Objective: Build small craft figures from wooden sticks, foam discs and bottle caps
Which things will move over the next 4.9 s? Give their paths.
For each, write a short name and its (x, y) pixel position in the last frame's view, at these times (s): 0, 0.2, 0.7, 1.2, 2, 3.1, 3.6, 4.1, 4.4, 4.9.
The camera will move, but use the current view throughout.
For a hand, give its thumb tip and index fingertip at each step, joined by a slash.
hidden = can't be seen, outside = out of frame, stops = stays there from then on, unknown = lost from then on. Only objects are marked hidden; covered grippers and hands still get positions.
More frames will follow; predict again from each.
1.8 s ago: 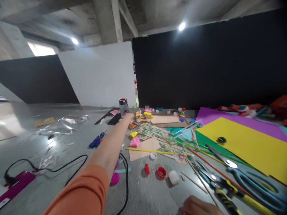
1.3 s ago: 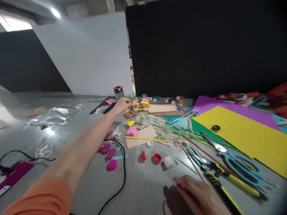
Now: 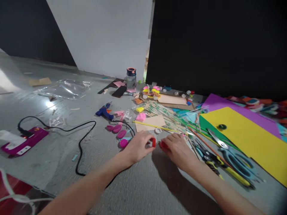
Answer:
red bottle cap: (154, 142) (155, 144) (156, 150) hidden hidden hidden (130, 93) stops
red bottle cap: (162, 145) (162, 147) (161, 150) (148, 146) (150, 140) (130, 104) stops
magenta bottle cap: (123, 143) (123, 143) (123, 143) (117, 136) (108, 125) hidden hidden (130, 106) stops
blue bottle cap: (189, 103) (189, 103) (189, 103) (189, 103) (189, 103) (189, 103) (189, 103) (192, 101) (194, 99) (181, 111)
left hand: (155, 149)/(155, 145) (155, 149)/(156, 146) (156, 156)/(157, 147) unknown
right hand: (164, 145)/(164, 145) (164, 148)/(161, 146) (162, 152)/(161, 151) (154, 153)/(150, 150) (153, 144)/(153, 145) (135, 104)/(135, 103) (197, 101)/(198, 100) (186, 98)/(188, 97) (196, 98)/(190, 98) (192, 111)/(187, 118)

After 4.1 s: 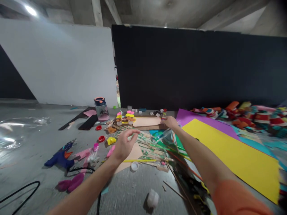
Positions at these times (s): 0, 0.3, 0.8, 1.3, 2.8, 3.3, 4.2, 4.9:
blue bottle cap: (164, 124) (164, 124) (150, 145) (154, 158) (144, 157) (141, 151) (147, 162) (142, 154)
dark green bottle cap: (197, 145) (197, 145) (197, 145) hidden (194, 139) (188, 142) (162, 154) (179, 129)
left hand: (137, 134)/(140, 134) (147, 142)/(148, 134) (153, 152)/(152, 140) (156, 164)/(156, 150) (154, 149)/(150, 151) (153, 149)/(151, 151) (164, 163)/(159, 148) (155, 150)/(153, 152)
right hand: (161, 119)/(162, 118) (164, 124)/(160, 122) (158, 145)/(157, 153) (167, 145)/(167, 153) (193, 138)/(196, 139) (174, 140)/(176, 140) (163, 149)/(161, 154) (182, 125)/(184, 124)

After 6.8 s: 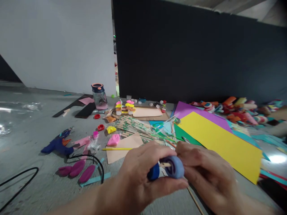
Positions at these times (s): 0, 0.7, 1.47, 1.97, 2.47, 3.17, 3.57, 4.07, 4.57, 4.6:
blue bottle cap: (154, 172) hidden hidden hidden hidden (151, 150) (154, 153) (154, 156) (164, 159) (165, 159)
pale lavender-blue bottle cap: (175, 167) (186, 174) (211, 155) (258, 178) (260, 196) (158, 150) (157, 153) (162, 156) (170, 161) (171, 162)
left hand: (187, 187)/(182, 159) (176, 175)/(173, 179) (164, 153)/(158, 181) unknown
right hand: (179, 168)/(181, 176) (189, 180)/(180, 162) (206, 160)/(204, 148) (257, 188)/(245, 170) (262, 208)/(245, 184) (157, 152)/(155, 149) (157, 155)/(155, 151) (156, 160)/(152, 155) (162, 165)/(164, 157) (162, 168)/(165, 157)

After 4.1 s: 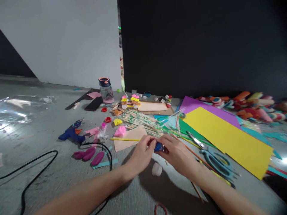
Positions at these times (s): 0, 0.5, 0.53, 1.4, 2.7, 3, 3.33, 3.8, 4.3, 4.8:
blue bottle cap: (158, 146) (168, 148) (169, 148) (172, 151) (170, 150) (164, 142) (179, 123) (182, 121) stops
pale lavender-blue bottle cap: (165, 146) (172, 150) (173, 151) (179, 157) (176, 155) (167, 145) (180, 122) (182, 119) hidden hidden
white bottle cap with green logo: (163, 101) (163, 101) (163, 101) (163, 101) (163, 101) (163, 101) (163, 101) (163, 101) (162, 101) (162, 119)
left hand: (156, 139)/(159, 142) (173, 152)/(175, 147) (174, 152)/(176, 147) (174, 158)/(176, 142) (172, 154)/(176, 145) (167, 142)/(170, 140) (151, 130)/(151, 133) (147, 132)/(148, 135) (147, 134)/(148, 137) (151, 134)/(146, 121)
right hand: (159, 150)/(156, 145) (165, 153)/(167, 146) (165, 155)/(168, 146) (181, 164)/(178, 145) (178, 163)/(175, 146) (166, 149)/(162, 139) (178, 126)/(177, 122) (174, 108)/(175, 106) (161, 104)/(162, 101) (162, 121)/(164, 125)

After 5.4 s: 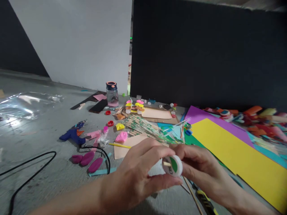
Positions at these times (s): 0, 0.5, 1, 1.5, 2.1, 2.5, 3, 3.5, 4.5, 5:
blue bottle cap: (188, 133) (188, 133) (188, 133) (188, 133) (189, 131) (190, 130) (181, 158) (187, 165) (188, 178) (191, 184)
white bottle cap with green logo: (173, 165) (166, 163) (169, 154) (168, 139) (172, 143) (170, 143) (182, 155) (183, 160) (185, 166) (186, 171)
left hand: (178, 184)/(177, 160) (173, 175)/(170, 152) (166, 166)/(172, 144) (164, 143)/(163, 139) (166, 147)/(165, 141) (167, 147)/(165, 142) (173, 165)/(174, 149) (178, 175)/(182, 154) (188, 178)/(190, 161) (190, 183)/(188, 164)
right hand: (172, 165)/(178, 175) (185, 152)/(186, 154) (187, 142)/(188, 147) (191, 132)/(193, 131) (187, 131)/(191, 131) (188, 131)/(187, 129) (177, 163)/(177, 148) (185, 177)/(187, 159) (188, 190)/(190, 170) (191, 195)/(198, 174)

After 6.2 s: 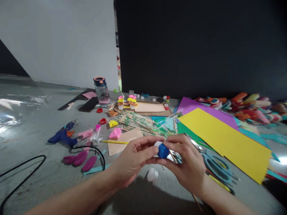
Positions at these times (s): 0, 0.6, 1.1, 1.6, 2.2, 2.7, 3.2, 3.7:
blue bottle cap: (163, 151) (150, 147) (150, 150) (149, 148) (148, 150) (148, 150) (148, 149) (147, 152)
white bottle cap with green logo: (158, 146) (146, 145) (148, 150) (146, 148) (145, 150) (146, 150) (146, 149) (144, 151)
olive green bottle cap: (168, 101) (168, 101) (168, 101) (168, 101) hidden hidden (168, 99) (155, 143)
left hand: (161, 148)/(164, 140) (148, 148)/(153, 141) (148, 152)/(157, 148) (146, 150)/(152, 144) (147, 152)/(153, 147) (148, 153)/(154, 148) (147, 151)/(153, 146) (157, 153)/(154, 138)

